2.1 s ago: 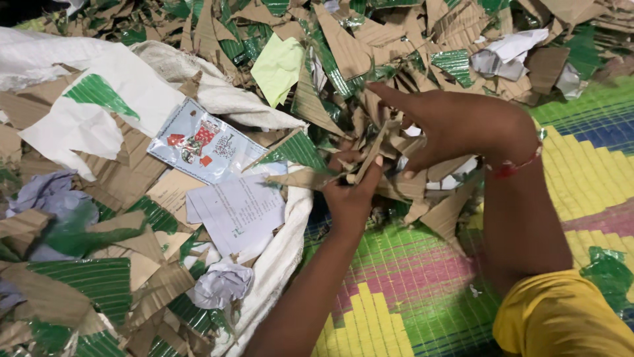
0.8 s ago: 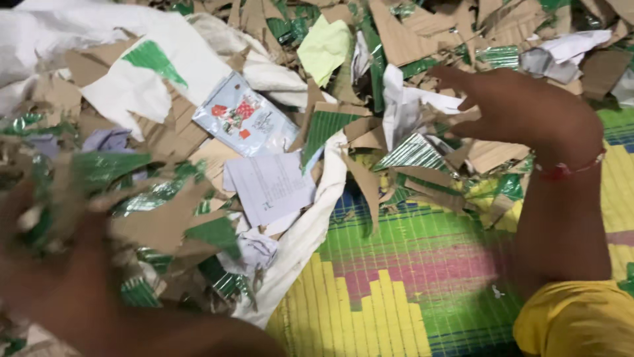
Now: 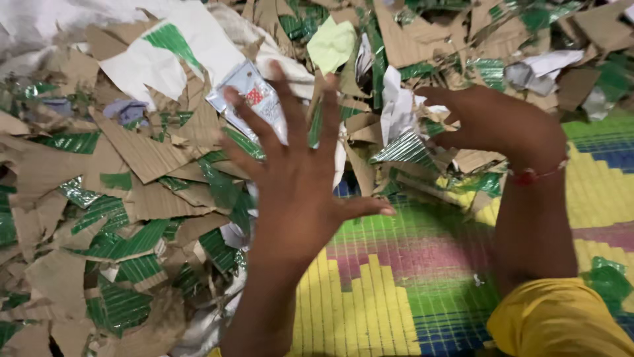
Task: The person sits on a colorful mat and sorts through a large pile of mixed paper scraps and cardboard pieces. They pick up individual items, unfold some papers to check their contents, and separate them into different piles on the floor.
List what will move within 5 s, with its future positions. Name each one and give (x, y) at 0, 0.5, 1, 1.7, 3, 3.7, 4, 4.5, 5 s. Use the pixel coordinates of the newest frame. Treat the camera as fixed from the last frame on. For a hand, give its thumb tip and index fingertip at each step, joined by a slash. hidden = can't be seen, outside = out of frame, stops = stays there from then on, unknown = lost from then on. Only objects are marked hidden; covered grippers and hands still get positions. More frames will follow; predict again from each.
bunch of green-taped cardboard and white paper: (401, 129) (401, 129) (401, 129) (401, 110) (381, 125) (404, 115) (395, 109) (372, 111) (341, 94)
left hand: (389, 220)/(327, 92) (440, 261)/(429, 165) (431, 204)/(396, 135) (413, 136)/(379, 108) (388, 125)/(382, 112) (443, 154)/(391, 109) (414, 121)/(378, 94) (348, 111)/(360, 94) (298, 103)/(312, 65)
right hand: (430, 142)/(419, 90) (419, 105)/(452, 46) (439, 101)/(444, 72) (426, 110)/(417, 89) (393, 127)/(382, 105) (427, 91)/(437, 77) (394, 97)/(405, 94) (383, 94)/(399, 75) (370, 63)/(360, 39)

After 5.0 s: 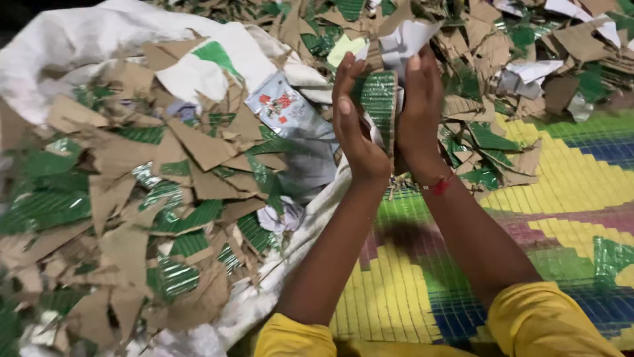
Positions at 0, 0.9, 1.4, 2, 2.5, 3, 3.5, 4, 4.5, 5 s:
bunch of green-taped cardboard and white paper: (384, 94) (87, 177) (83, 147) (102, 163) (102, 163) (102, 163) hidden hidden hidden hidden
bunch of brown and green cardboard strips: hidden hidden hidden hidden hidden (437, 120) (428, 102) (423, 101) (427, 82) (393, 81)
left hand: (341, 103)/(358, 65) (7, 245)/(7, 161) (71, 145)/outside (0, 153)/outside (48, 182)/outside (448, 181)/(404, 121) (455, 135)/(419, 84) (444, 116)/(422, 78) (443, 100)/(431, 74) (405, 89)/(351, 55)
right hand: (417, 65)/(409, 39) (75, 127)/(55, 88) (94, 140)/(93, 94) (152, 160)/(131, 110) (340, 100)/(344, 68) (503, 79)/(524, 79) (432, 84)/(440, 85) (445, 79)/(437, 89) (464, 81)/(474, 106) (427, 67)/(425, 84)

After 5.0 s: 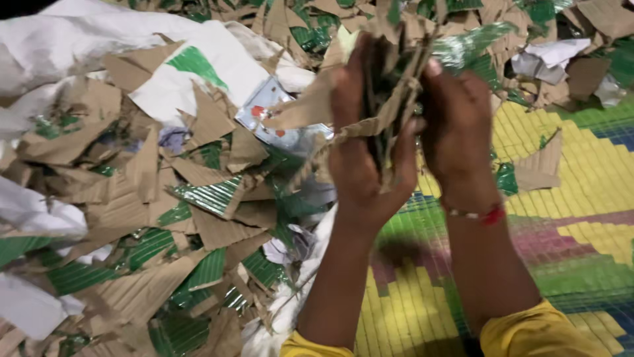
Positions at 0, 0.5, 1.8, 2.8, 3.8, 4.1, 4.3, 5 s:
white woven sack: (163, 183) (163, 183) (195, 167) (199, 170) (186, 179) (179, 183) stops
bunch of brown and green cardboard strips: (391, 94) (222, 132) (253, 148) stops
left hand: (409, 105)/(335, 74) (220, 150)/(142, 119) (412, 192)/(418, 143) (404, 206)/(426, 180) (278, 133)/(265, 107) (283, 129)/(266, 105) (284, 127)/(266, 104) (291, 118)/(282, 90)
right hand: (429, 66)/(428, 87) (286, 133)/(281, 101) (377, 98)/(377, 90) (378, 97)/(376, 90) (365, 125)/(358, 115) (344, 118)/(341, 109) (334, 126)/(339, 123) (365, 118)/(356, 99)

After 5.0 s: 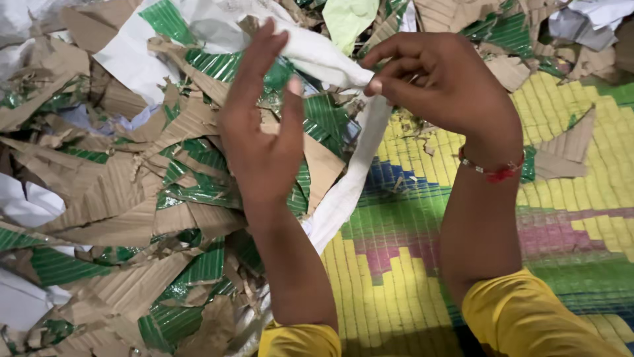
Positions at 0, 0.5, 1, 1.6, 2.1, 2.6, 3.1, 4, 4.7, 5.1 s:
white woven sack: (173, 164) (223, 144) stops
bunch of cardboard and green tape offcuts: hidden (480, 81) (480, 81) (432, 42) (448, 51) (451, 56) (470, 61) (479, 73) (480, 73) (481, 58)
left hand: (296, 83)/(285, 47) (492, 187)/(493, 110) (440, 115)/(389, 92) (392, 78)/(346, 61) (415, 83)/(379, 77) (423, 78)/(401, 74) (427, 84)/(382, 72) (400, 87)/(396, 75) (427, 87)/(387, 70) (446, 80)/(410, 42)
right hand: (380, 83)/(369, 61) (518, 44)/(518, 14) (508, 158)/(518, 111) (390, 96)/(418, 34) (541, 6)/outside (454, 83)/(500, 3) (518, 50)/outside (532, 55)/(518, 40) (563, 29)/outside (499, 24)/outside

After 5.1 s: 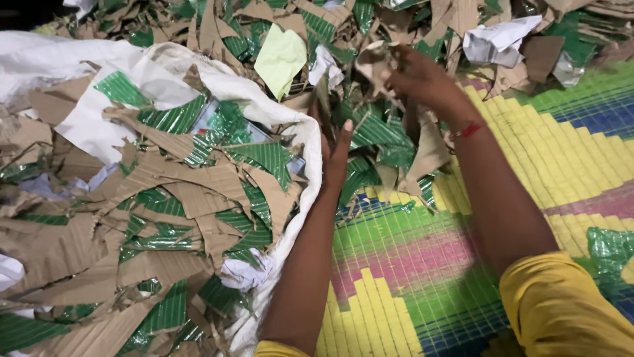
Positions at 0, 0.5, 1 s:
bunch of cardboard and green tape offcuts: (376, 104) (356, 111) (355, 124)
left hand: (351, 124)/(317, 96) (370, 131)/(357, 114) (351, 145)/(343, 109)
right hand: (384, 78)/(392, 49) (363, 135)/(356, 118) (376, 112)/(374, 109)

